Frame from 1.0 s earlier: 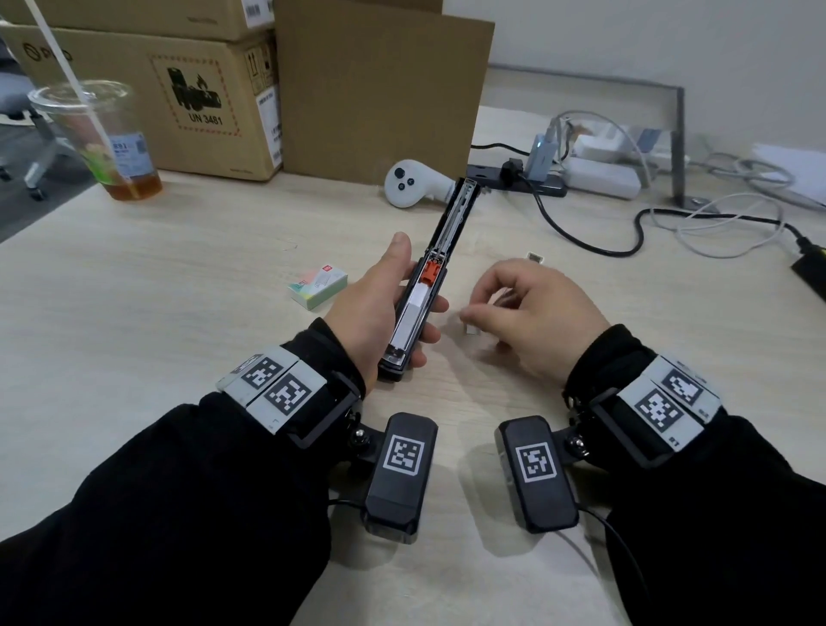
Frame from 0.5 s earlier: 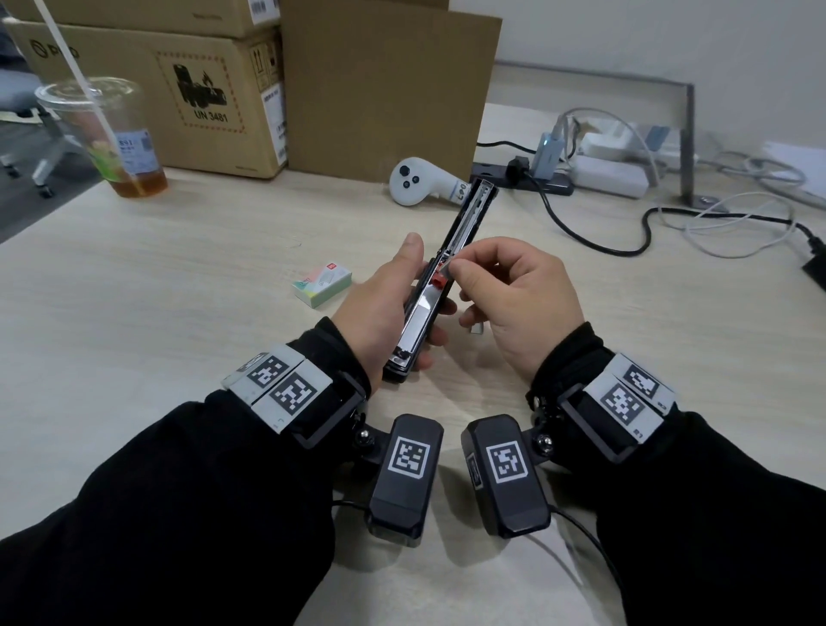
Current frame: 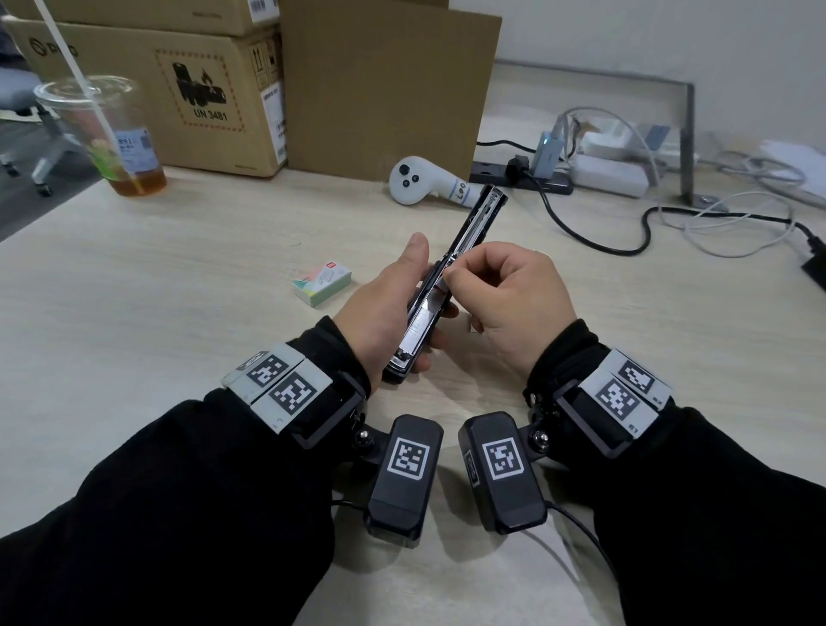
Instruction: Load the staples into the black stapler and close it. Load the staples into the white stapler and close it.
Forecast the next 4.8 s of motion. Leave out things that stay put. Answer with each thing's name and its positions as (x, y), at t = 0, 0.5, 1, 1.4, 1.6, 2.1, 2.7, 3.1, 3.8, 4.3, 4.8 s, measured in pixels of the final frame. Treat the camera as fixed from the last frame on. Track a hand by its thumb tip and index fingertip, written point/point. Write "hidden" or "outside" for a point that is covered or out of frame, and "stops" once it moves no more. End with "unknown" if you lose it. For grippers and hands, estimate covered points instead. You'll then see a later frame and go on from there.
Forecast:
black stapler: (441, 281) (440, 280) (467, 270) (427, 312) (420, 308) (400, 284) (401, 292) (415, 257) (376, 225) stops
left hand: (420, 233)/(455, 281) (412, 226)/(453, 274) (396, 219)/(467, 285) (408, 221)/(467, 290) (452, 280)/(452, 292) (402, 237)/(426, 259) (414, 241)/(415, 246) (370, 213)/(388, 232) (345, 226)/(365, 243) (434, 267)/(439, 279) (437, 271)/(447, 282)
right hand: (454, 272)/(450, 285) (463, 258)/(452, 271) (553, 213)/(505, 208) (506, 224)/(463, 228) (492, 234)/(458, 234) (458, 288)/(437, 239) (417, 349)/(389, 255) (420, 300)/(424, 229) (370, 263)/(365, 219) (538, 275)/(545, 245) (546, 265)/(560, 266)

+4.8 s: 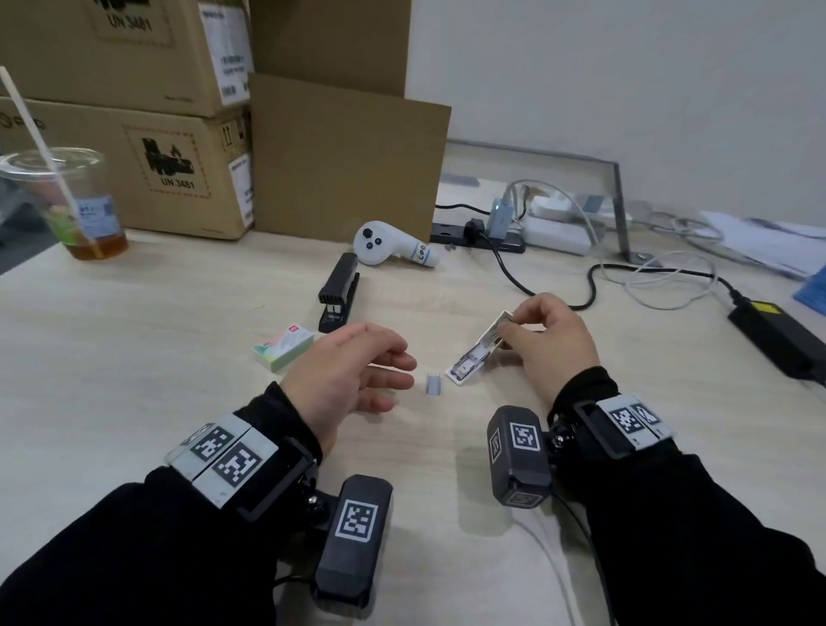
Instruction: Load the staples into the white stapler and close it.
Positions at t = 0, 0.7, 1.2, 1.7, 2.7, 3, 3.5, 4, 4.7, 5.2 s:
small white stapler: (479, 348) (385, 354) (364, 338) (369, 336) (394, 348) (391, 348) (383, 370) (367, 387) (394, 352) (375, 318)
short strip of staples: (432, 385) (432, 385) (426, 363) (419, 338) (402, 345) hidden hidden hidden hidden hidden
small colorful staple box: (283, 347) (283, 347) (283, 347) (283, 347) (283, 347) (283, 347) (283, 347) (283, 347) (283, 347) (289, 329)
left hand: (396, 336)/(406, 346) (397, 336)/(412, 338) (367, 324)/(396, 321) (374, 328)/(395, 318) (393, 355)/(429, 336) (394, 353)/(427, 339) (389, 342)/(422, 338) (398, 356)/(394, 313) (287, 325)/(310, 319) (267, 319)/(297, 317)
right hand: (501, 324)/(513, 325) (436, 321)/(440, 339) (425, 388)/(434, 384) (430, 338)/(419, 334) (413, 344)/(407, 337) (400, 361)/(398, 361) (432, 319)/(420, 325) (381, 406)/(397, 358) (394, 376)/(413, 340) (390, 338)/(402, 315)

